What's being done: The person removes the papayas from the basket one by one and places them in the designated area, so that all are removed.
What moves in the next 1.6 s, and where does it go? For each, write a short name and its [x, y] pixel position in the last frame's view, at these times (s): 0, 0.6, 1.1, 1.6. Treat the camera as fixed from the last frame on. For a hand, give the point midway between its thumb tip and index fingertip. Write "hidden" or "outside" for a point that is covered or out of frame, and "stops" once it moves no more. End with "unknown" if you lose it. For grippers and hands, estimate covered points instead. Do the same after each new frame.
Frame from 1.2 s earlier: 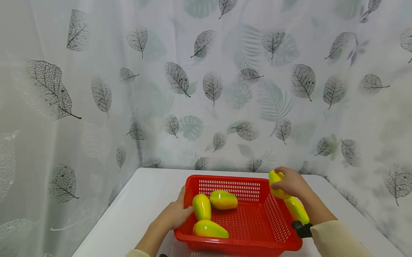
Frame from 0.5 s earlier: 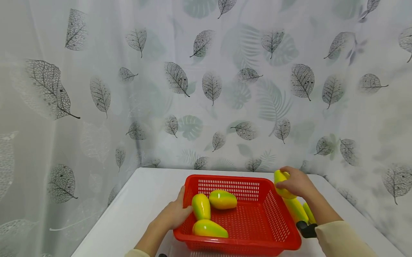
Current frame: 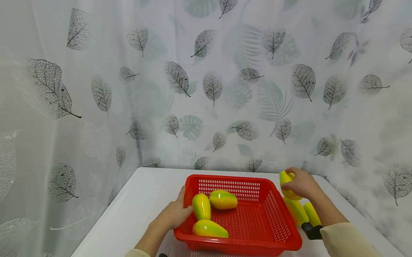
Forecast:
yellow-green papaya: [290, 186] [298, 187] [306, 188] [314, 191]
right hand: [288, 180] [295, 180] [303, 182] [310, 184]

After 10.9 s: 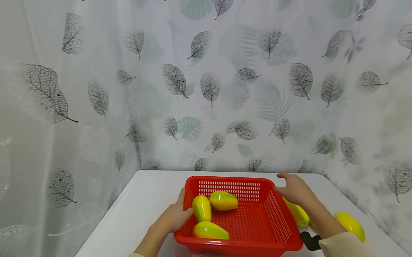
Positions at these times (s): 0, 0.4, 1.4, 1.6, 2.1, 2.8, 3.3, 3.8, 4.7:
right hand: [279, 184] [270, 183] [248, 182] [243, 183] [236, 186] [233, 191] [231, 196] [227, 198] [223, 200]

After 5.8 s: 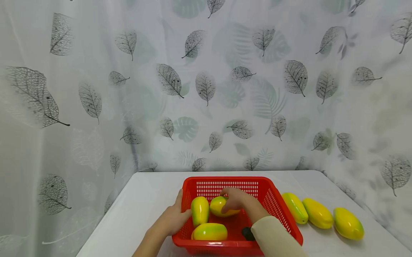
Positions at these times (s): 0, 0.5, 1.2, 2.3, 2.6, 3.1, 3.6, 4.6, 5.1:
yellow-green papaya: [224, 206] [224, 206] [229, 198] [242, 191] [245, 189] [254, 187] [260, 187] [274, 184] [283, 187]
right hand: [223, 205] [223, 205] [228, 196] [241, 189] [244, 187] [252, 185] [259, 184] [273, 182] [281, 183]

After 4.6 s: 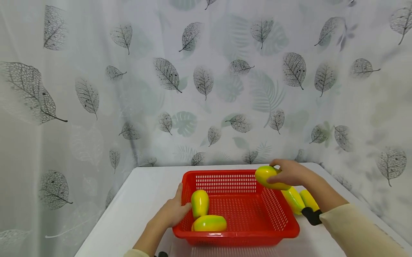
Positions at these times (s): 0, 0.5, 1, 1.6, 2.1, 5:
yellow-green papaya: [272, 178] [280, 180] [289, 183] [299, 188] [302, 191] [310, 226]
right hand: [271, 176] [279, 176] [288, 179] [298, 181] [302, 185] [307, 220]

